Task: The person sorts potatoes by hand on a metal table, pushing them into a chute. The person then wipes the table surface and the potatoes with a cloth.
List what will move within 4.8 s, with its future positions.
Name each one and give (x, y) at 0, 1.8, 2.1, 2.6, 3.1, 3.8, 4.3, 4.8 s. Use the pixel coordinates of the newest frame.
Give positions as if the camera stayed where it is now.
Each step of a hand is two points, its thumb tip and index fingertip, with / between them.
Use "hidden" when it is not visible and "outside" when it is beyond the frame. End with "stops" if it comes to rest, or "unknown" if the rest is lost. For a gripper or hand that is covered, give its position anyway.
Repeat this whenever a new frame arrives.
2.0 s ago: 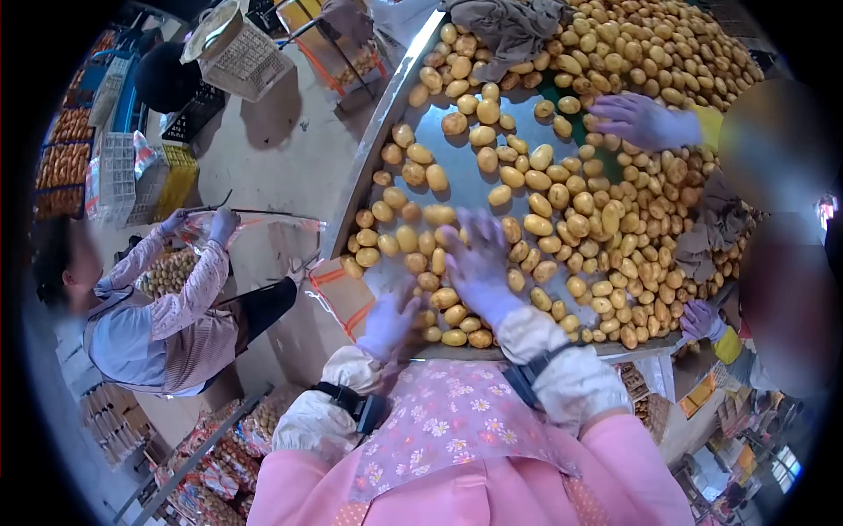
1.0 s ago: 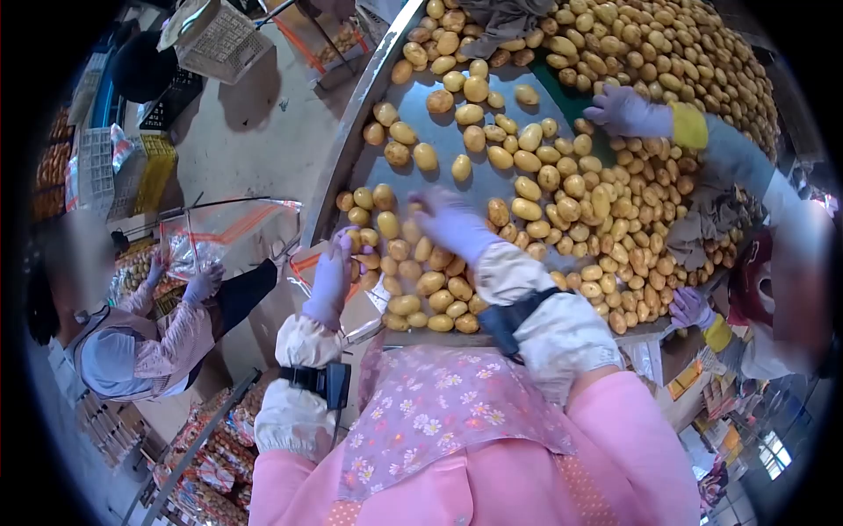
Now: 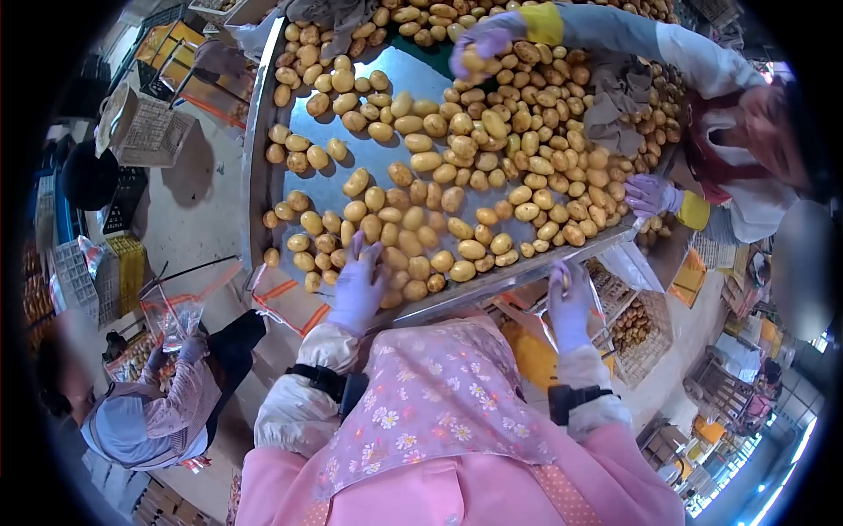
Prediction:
left hand: (379, 265)/(378, 244) (356, 314)/(361, 286) (393, 278)/(405, 245) (343, 212)/(345, 194) (329, 232)/(328, 218) (379, 273)/(385, 252) (476, 292)/(482, 271) (436, 288)/(453, 271)
right hand: (555, 276)/(560, 262) (491, 114)/(497, 92) (368, 181)/(362, 153) (497, 213)/(503, 183) (391, 198)/(385, 189) (569, 322)/(576, 312) (486, 303)/(500, 282) (515, 262)/(524, 237)

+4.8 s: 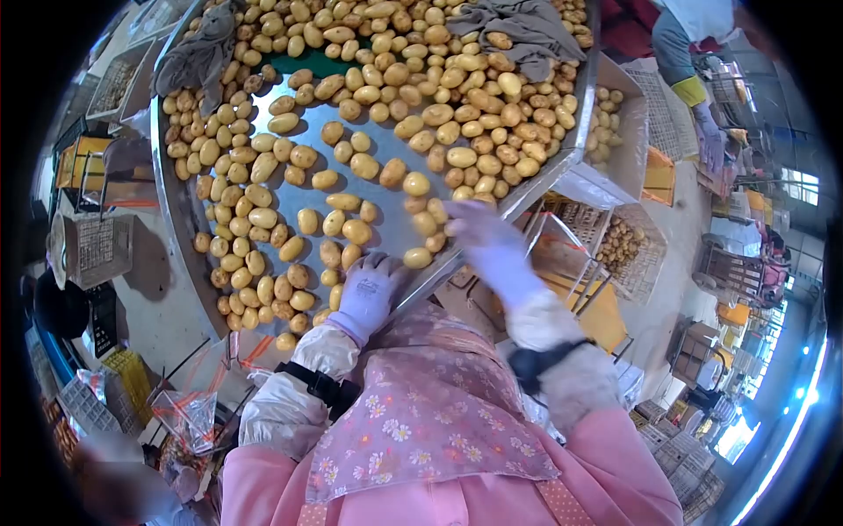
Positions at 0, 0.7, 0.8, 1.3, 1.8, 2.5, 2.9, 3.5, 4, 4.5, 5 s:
left hand: (391, 290)/(402, 267) (266, 263)/(252, 247) (286, 260)/(271, 242) (302, 254)/(295, 228) (218, 250)/(227, 229) (276, 253)/(266, 218) (291, 322)/(287, 308) (279, 241)/(272, 225) (286, 285)/(288, 274) (271, 309)/(285, 302) (291, 296)/(286, 278)
right hand: (456, 233)/(454, 204) (553, 247)/(570, 231) (508, 232)/(510, 218) (587, 209)/(600, 191) (368, 213)/(350, 186) (232, 173)/(226, 171) (305, 209)/(298, 206) (465, 249)/(463, 229) (479, 243)/(471, 225) (518, 259)/(520, 238) (439, 232)/(437, 230)

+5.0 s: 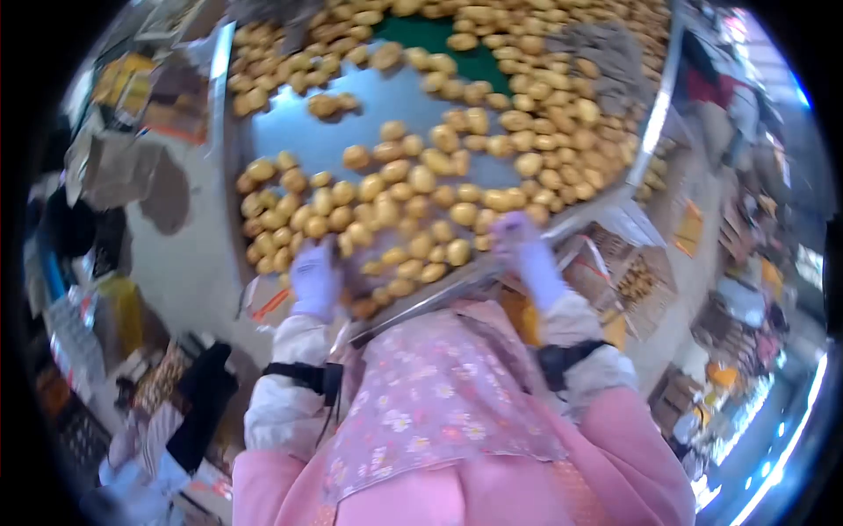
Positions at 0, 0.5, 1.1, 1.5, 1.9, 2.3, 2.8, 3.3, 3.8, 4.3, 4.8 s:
left hand: (332, 259)/(330, 239) (335, 270)/(332, 249) (327, 268)/(321, 263) (316, 168)/(319, 155) (455, 251)/(458, 214) (421, 230)/(432, 204) (366, 276)/(372, 250) (320, 164)/(308, 151) (296, 211)/(282, 197) (556, 308)/(570, 264) (391, 288)/(402, 265)
right hand: (496, 230)/(493, 228) (632, 258)/(649, 249) (469, 180)/(460, 151) (379, 153)/(371, 122) (478, 218)/(469, 210) (558, 234)/(559, 218) (379, 151)/(379, 145) (408, 177)/(409, 167) (345, 127)/(337, 117) (585, 278)/(568, 274) (444, 219)/(444, 199)

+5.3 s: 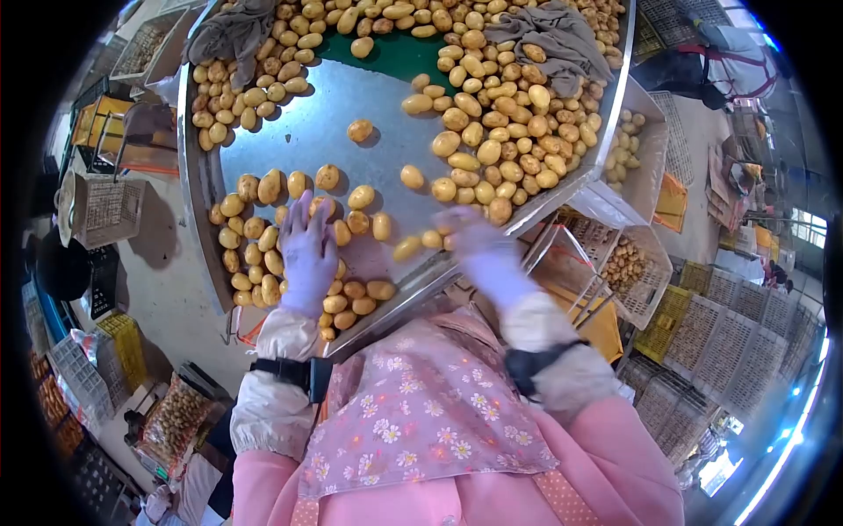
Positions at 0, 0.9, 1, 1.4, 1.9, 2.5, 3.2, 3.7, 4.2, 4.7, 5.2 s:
left hand: (323, 232)/(323, 204) (372, 266)/(382, 243) (322, 250)/(330, 223) (288, 132)/(282, 114) (348, 276)/(345, 244) (316, 169)/(325, 149) (376, 277)/(385, 254) (353, 280)/(353, 255) (328, 323)/(326, 296) (229, 132)/(217, 117) (324, 313)/(326, 285)
right hand: (470, 238)/(465, 222) (414, 182)/(414, 160) (504, 118)/(506, 113) (378, 119)/(409, 86) (470, 204)/(482, 175) (362, 204)/(358, 199) (500, 226)/(491, 217) (529, 277)/(535, 263) (346, 273)/(326, 254) (267, 98)/(269, 69) (427, 230)/(424, 206)

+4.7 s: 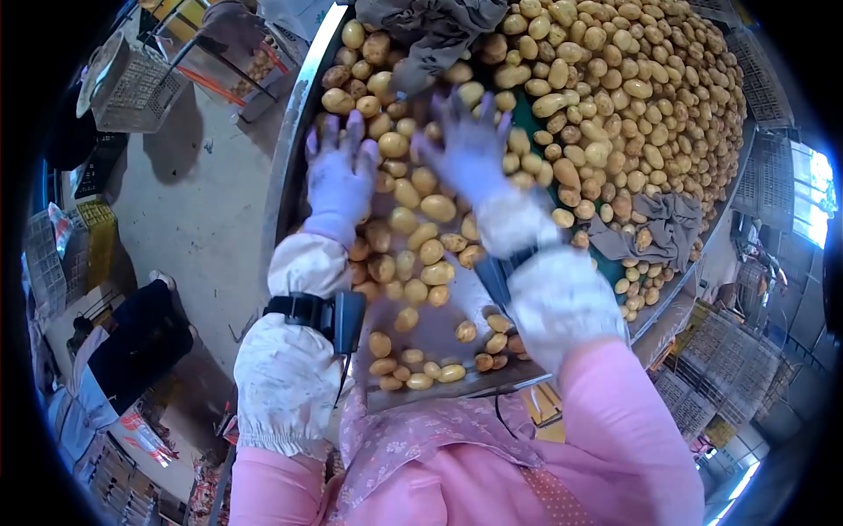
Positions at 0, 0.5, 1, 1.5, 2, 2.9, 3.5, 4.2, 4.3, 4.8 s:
left hand: (369, 155)/(360, 121) (389, 387)/(403, 367) (415, 284)/(420, 269) (375, 313)/(380, 300) (480, 324)/(483, 299) (373, 378)/(375, 355) (435, 312)/(433, 275) (591, 28)/(585, 9) (615, 36)/(595, 27) (506, 165)/(513, 134)
right hand: (429, 138)/(448, 101) (512, 358)/(518, 338) (523, 291)/(522, 277) (515, 313)/(516, 297) (545, 372)/(532, 362) (492, 286)/(496, 264) (532, 312)/(567, 299) (650, 82)/(660, 79) (641, 90)/(648, 84) (578, 278)/(607, 251)

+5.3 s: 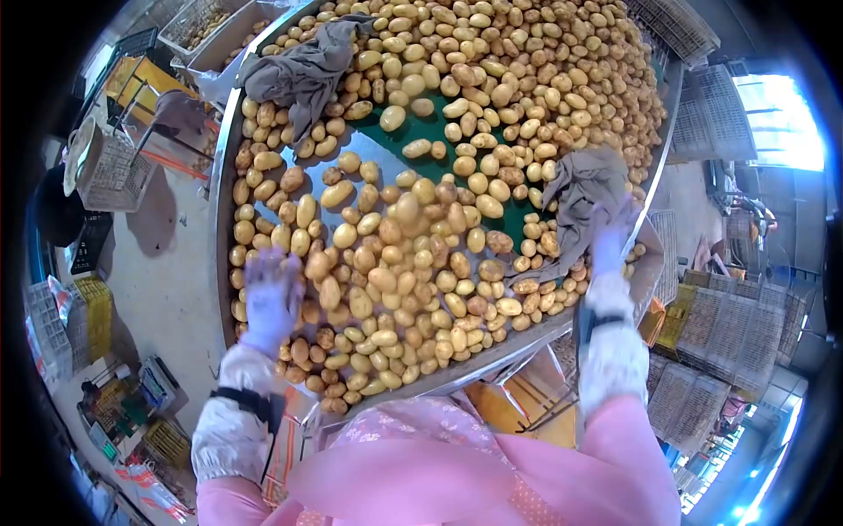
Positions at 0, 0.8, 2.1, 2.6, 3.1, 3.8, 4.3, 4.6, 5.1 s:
gray-brown cloth: (584, 204) (426, 368) (323, 331) (363, 259) (389, 147) (391, 315) (411, 321) (412, 176) (431, 67)
left hand: (297, 289)/(300, 261) (367, 332)/(359, 318) (128, 415)/(124, 381) (315, 247)/(289, 221) (370, 185)/(365, 162) (379, 340)/(379, 320) (398, 364)/(396, 355) (399, 210)/(397, 202) (424, 59)/(418, 51)
right hand: (581, 219)/(591, 208) (458, 351)/(473, 332) (636, 324)/(657, 298) (414, 229)/(438, 205) (398, 196)/(393, 163) (429, 322)/(434, 305) (437, 356)/(443, 336) (460, 153)/(474, 136) (435, 64)/(427, 47)

